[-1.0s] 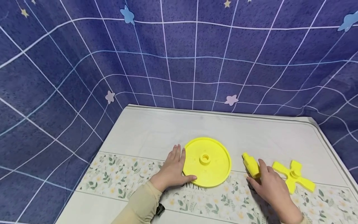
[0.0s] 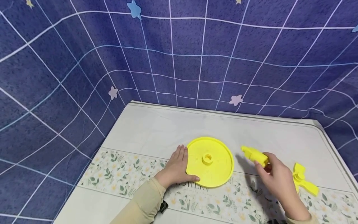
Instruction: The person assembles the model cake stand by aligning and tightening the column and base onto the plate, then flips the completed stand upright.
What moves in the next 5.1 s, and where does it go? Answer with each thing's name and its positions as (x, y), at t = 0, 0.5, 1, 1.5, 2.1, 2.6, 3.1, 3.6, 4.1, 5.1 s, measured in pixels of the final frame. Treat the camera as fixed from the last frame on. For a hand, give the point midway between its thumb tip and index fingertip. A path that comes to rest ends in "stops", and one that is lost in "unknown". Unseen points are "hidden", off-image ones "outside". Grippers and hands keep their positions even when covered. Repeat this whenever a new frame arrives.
yellow threaded column: (255, 156) (224, 153) (213, 155) (209, 154) stops
right hand: (253, 158) (223, 152) (211, 151) (205, 149) (205, 148) (205, 148) (204, 150) (206, 147) (205, 150) (205, 146)

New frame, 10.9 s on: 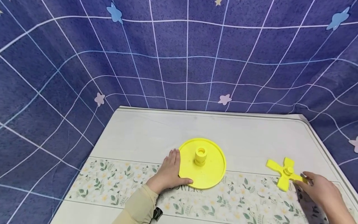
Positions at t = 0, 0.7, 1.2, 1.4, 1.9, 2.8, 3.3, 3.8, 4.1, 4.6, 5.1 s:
yellow cross-shaped base: hidden (288, 173) (289, 168) (286, 161) (269, 147) (223, 151) (212, 150) (208, 150) (202, 144) (201, 146) (200, 151)

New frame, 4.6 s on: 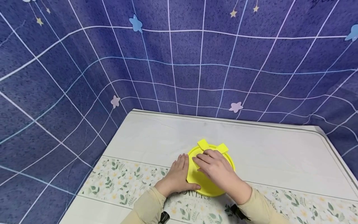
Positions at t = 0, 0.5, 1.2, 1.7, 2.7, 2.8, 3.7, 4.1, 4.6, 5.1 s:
right hand: (192, 164) (212, 146) (224, 151) (217, 170) (227, 150) (226, 153) (213, 172) (211, 171) (227, 152) (223, 167)

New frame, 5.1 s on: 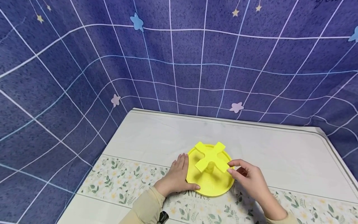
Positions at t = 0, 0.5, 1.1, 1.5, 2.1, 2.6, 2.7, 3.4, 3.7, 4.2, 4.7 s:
right hand: (224, 167) (211, 173) (225, 159) (225, 160) (221, 169) (220, 170) (220, 170) (219, 171) (223, 168) (225, 173) (228, 170)

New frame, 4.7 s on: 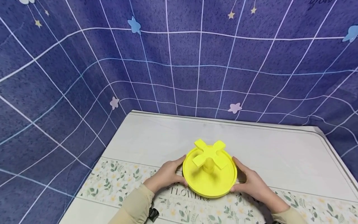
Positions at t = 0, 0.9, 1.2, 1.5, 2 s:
yellow round plate: (210, 172) (216, 168) stops
yellow threaded column: (209, 164) (216, 152) (216, 154) (215, 152) (215, 150)
yellow cross-shaped base: (210, 152) (218, 133) (217, 133) (216, 135) (215, 137)
left hand: (184, 169) (182, 161) stops
right hand: (227, 171) (244, 165) (244, 168) stops

